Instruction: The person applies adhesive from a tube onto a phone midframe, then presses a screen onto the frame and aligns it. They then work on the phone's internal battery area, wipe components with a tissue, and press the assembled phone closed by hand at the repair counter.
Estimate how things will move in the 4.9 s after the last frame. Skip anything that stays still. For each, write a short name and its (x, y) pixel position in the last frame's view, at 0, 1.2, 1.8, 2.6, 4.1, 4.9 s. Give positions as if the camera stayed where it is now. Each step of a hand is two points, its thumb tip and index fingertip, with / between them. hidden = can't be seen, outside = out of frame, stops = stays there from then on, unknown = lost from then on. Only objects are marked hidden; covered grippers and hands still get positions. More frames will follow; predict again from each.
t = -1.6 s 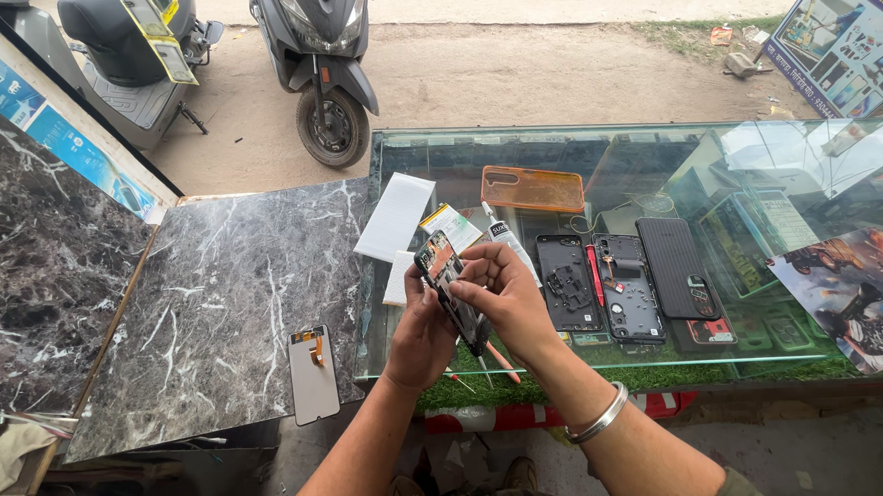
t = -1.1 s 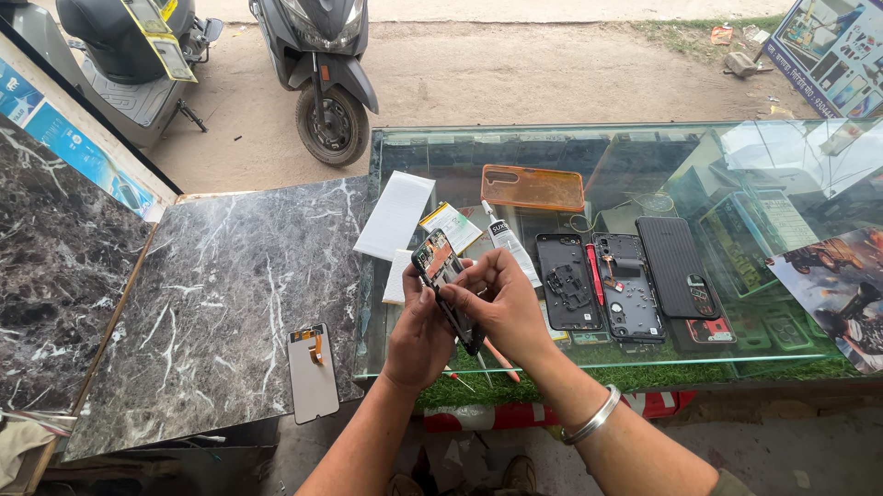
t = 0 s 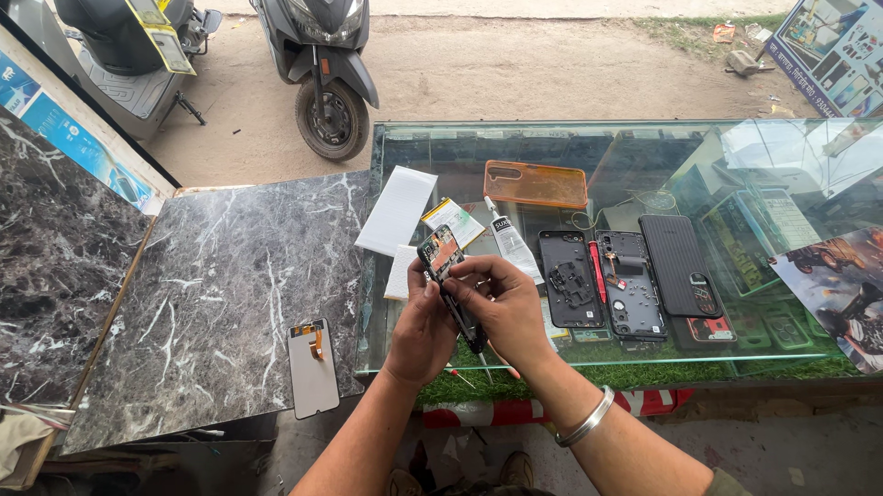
left hand: (430, 283)/(438, 252) (432, 277)/(441, 247) (434, 281)/(441, 251) (438, 279)/(443, 250) (417, 273)/(455, 260) (417, 272)/(460, 261)
right hand: (452, 286)/(454, 271) (453, 285)/(450, 261) (460, 282)/(462, 263) (460, 280)/(456, 265) (471, 279)/(453, 256) (433, 326)/(440, 272)

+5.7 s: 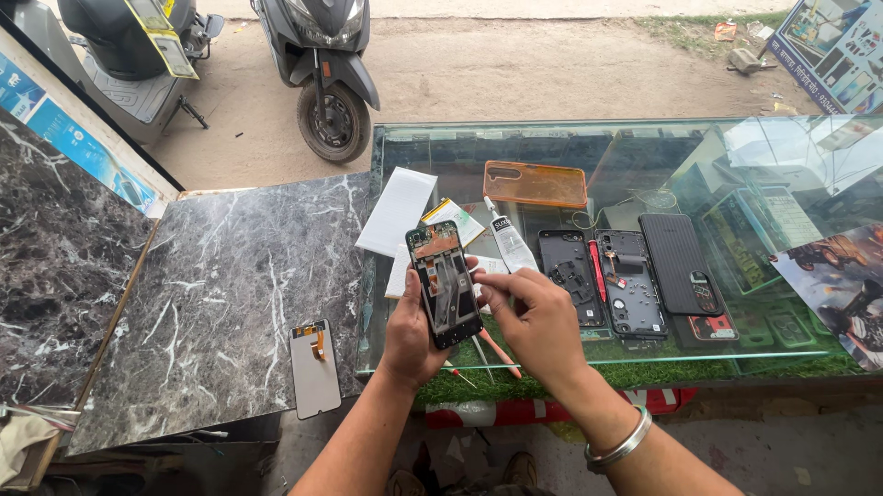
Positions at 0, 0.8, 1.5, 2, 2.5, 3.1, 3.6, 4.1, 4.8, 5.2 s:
opened phone midframe: (444, 284) (445, 280) (444, 284) (423, 280) (429, 277) (433, 279) (430, 279) (433, 279) stops
white phone battery with yellow edge: (454, 220) (454, 220) (454, 220) (454, 220) (450, 215) (444, 283) (435, 289) stops
left hand: (407, 270)/(452, 251) (416, 278)/(437, 250) (406, 275)/(452, 256) (377, 274)/(422, 247) (433, 283)/(419, 238) (419, 290)/(417, 246) (421, 289)/(426, 245) (428, 289)/(429, 245) (441, 286)/(431, 244) (443, 282)/(432, 244)
right hand: (484, 292)/(482, 278) (440, 314)/(445, 317) (462, 306)/(467, 280) (473, 225)/(479, 221) (448, 227)/(463, 202) (468, 282)/(461, 249) (455, 283)/(450, 254) (458, 284)/(452, 257) (465, 274)/(465, 262) (462, 275)/(467, 268)

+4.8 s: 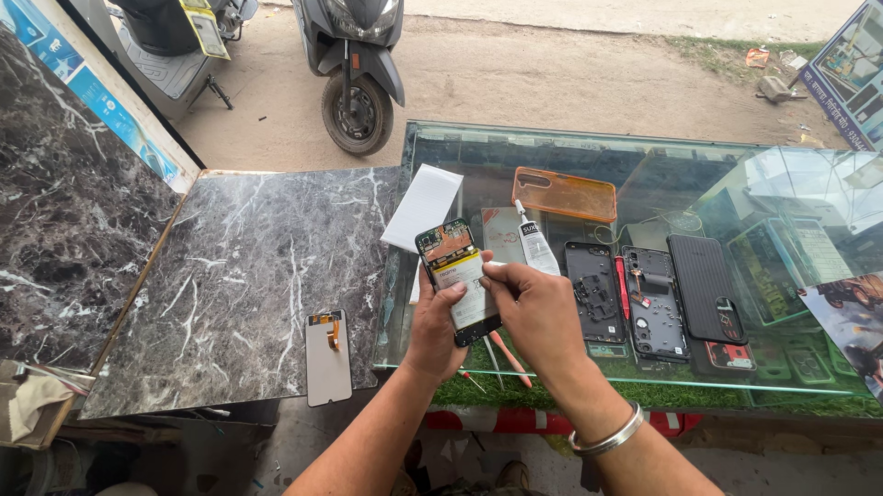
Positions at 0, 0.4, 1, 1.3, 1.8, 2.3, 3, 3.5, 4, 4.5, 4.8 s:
left hand: (463, 288)/(455, 245) (464, 284)/(456, 245) (468, 281)/(459, 249) (472, 283)/(462, 253) (467, 282)/(457, 256) (449, 274)/(481, 250) (456, 269)/(470, 256) (457, 284)/(469, 256) (456, 295)/(465, 252) (472, 322)/(464, 254) (463, 317)/(459, 248)
right hand: (488, 278)/(489, 265) (485, 279)/(490, 272) (485, 286)/(496, 270) (483, 295)/(481, 257) (482, 288)/(479, 251) (510, 257)/(488, 249) (493, 265)/(487, 273) (486, 286)/(496, 248) (505, 282)/(502, 246) (484, 306)/(490, 253) (482, 311)/(499, 247)

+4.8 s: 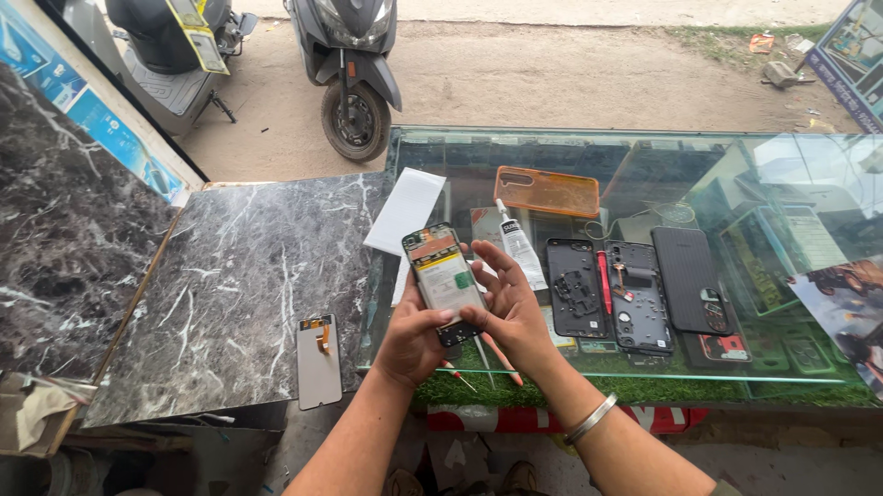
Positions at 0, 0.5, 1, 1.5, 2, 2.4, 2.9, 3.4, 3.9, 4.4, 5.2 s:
opened phone midframe: (447, 284) (437, 282) (432, 281) (428, 281) (445, 289) (463, 284) (467, 280) (464, 276) stops
white phone battery with yellow edge: (450, 289) (441, 287) (435, 286) (431, 286) (449, 296) (466, 292) (470, 286) (465, 283) stops
small black motherboard cover: (577, 291) (577, 291) (577, 291) (577, 291) (577, 291) (577, 291) (579, 290) (576, 282) (581, 279) stops
left hand: (447, 317)/(443, 249) (427, 304)/(434, 240) (425, 294)/(425, 239) (419, 291)/(418, 238) (438, 303)/(451, 250) (453, 298)/(471, 244) (461, 288)/(477, 242) (452, 283)/(473, 238) stops
right hand: (467, 310)/(483, 246) (585, 445)/(627, 440) outside (595, 289)/(598, 262) (578, 312)/(597, 277) (591, 309)/(608, 279) (584, 313)/(605, 273) (579, 305)/(592, 268) (592, 285)/(592, 266) (591, 278)/(592, 268) (600, 288)/(598, 266)

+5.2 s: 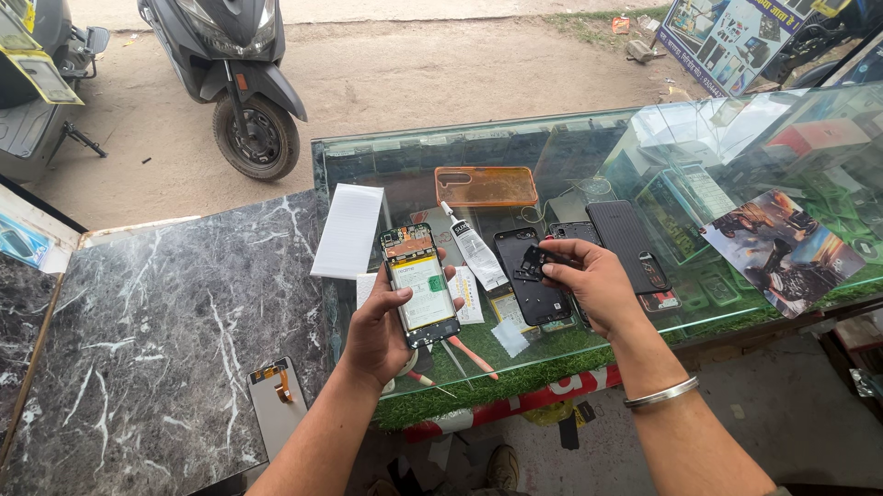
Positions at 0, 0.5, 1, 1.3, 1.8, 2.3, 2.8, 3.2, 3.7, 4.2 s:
opened phone midframe: (419, 284) (420, 284) (420, 288) (431, 292) (437, 296) (439, 296) (438, 301) stops
white phone battery with yellow edge: (422, 291) (422, 291) (423, 294) (434, 301) (439, 305) (442, 306) (442, 312) stops
small black motherboard cover: (535, 260) (534, 272) (536, 269) (476, 247) (423, 253) (425, 254) (425, 259) (427, 261) stops
left hand: (411, 296)/(416, 244) (410, 294)/(418, 243) (409, 293)/(413, 242) (408, 289)/(429, 245) (413, 291)/(435, 249) (413, 270)/(439, 255) (413, 271)/(433, 256) (412, 274)/(434, 256) (415, 274)/(432, 259) (419, 275)/(434, 265)
right hand: (547, 269)/(541, 248) (547, 280)/(542, 274) (541, 273)/(548, 239) (491, 249)/(489, 231) (436, 247)/(444, 226) (431, 253)/(447, 232) (438, 256)/(454, 238) (462, 250)/(454, 241) (460, 248)/(453, 243) (454, 244)/(455, 247)

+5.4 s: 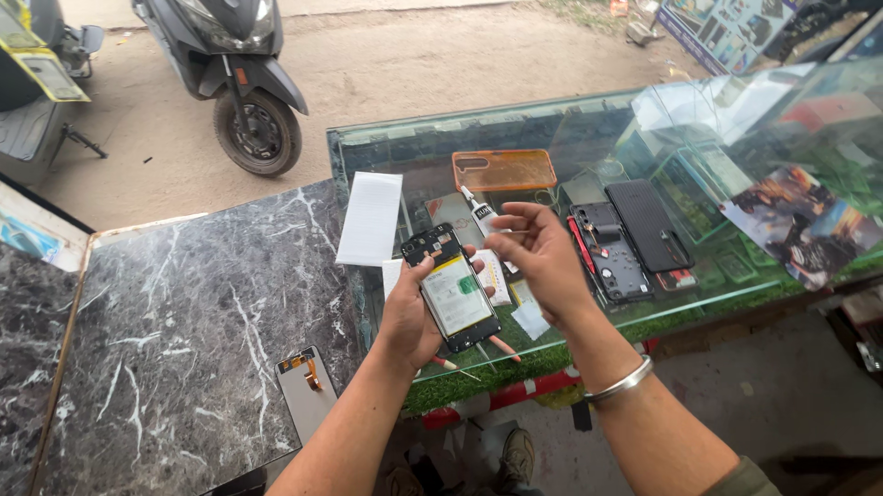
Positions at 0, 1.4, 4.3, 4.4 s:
opened phone midframe: (451, 287) (393, 274) (467, 341) (482, 387)
white phone battery with yellow edge: (455, 296) (396, 278) (467, 344) (486, 393)
small black motherboard cover: (430, 247) hidden hidden (464, 356)
left hand: (430, 260)/(450, 243) (360, 251)/(394, 239) (423, 341)/(457, 301) (456, 386)/(483, 349)
right hand: (495, 242)/(505, 211) (511, 418)/(498, 415) (526, 292)/(526, 278) (520, 289)/(521, 280)

